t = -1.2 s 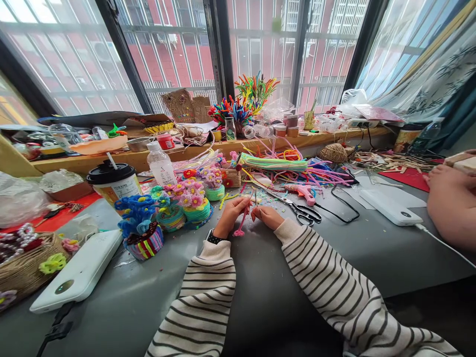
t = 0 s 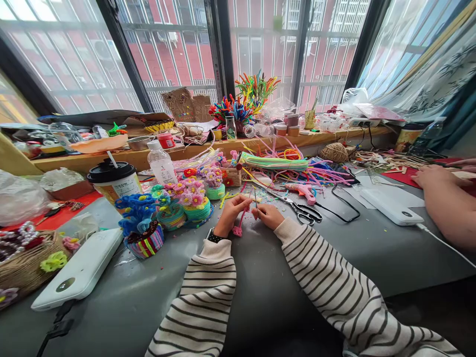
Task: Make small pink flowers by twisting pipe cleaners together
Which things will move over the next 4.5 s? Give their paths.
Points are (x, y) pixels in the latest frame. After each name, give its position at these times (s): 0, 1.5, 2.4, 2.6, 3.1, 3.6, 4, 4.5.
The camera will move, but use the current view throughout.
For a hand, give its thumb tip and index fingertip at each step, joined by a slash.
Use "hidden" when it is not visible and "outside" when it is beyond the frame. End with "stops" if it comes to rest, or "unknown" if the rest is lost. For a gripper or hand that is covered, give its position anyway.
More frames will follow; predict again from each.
pink pipe cleaner flower: (239, 227) (239, 203) (232, 195) (231, 190) (231, 189) (233, 195) stops
thin metal tweezers: (255, 198) (268, 190) (273, 194) (274, 193) (272, 194) (273, 195) (274, 195) (270, 193)
left hand: (251, 200)/(248, 206) (241, 193)/(243, 199) (233, 194)/(234, 199) (227, 192)/(230, 198) (232, 193)/(234, 194) (234, 192)/(237, 199) stops
right hand: (251, 208)/(256, 221) (262, 197)/(270, 199) (277, 200)/(281, 197) (279, 199)/(283, 197) (278, 205)/(279, 201) (276, 204)/(278, 200) (279, 203)/(277, 196) (280, 204)/(273, 199)

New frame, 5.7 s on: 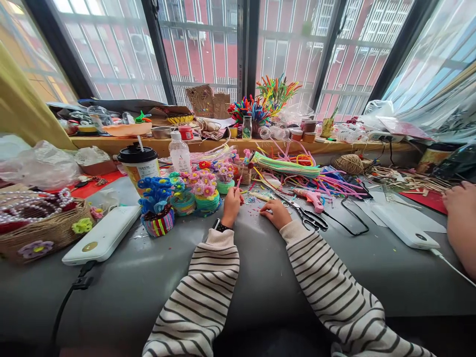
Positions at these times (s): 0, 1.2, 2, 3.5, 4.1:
pink pipe cleaner flower: (239, 193) (241, 195) (242, 194) (247, 199) (250, 197)
left hand: (239, 189)/(241, 192) (256, 199)/(243, 197) (257, 199)/(245, 198) (245, 193)/(251, 193) (251, 195)/(254, 194)
right hand: (261, 212)/(260, 213) (263, 193)/(261, 197) (257, 197)/(255, 199) (254, 201)/(254, 200) (254, 201)/(253, 199)

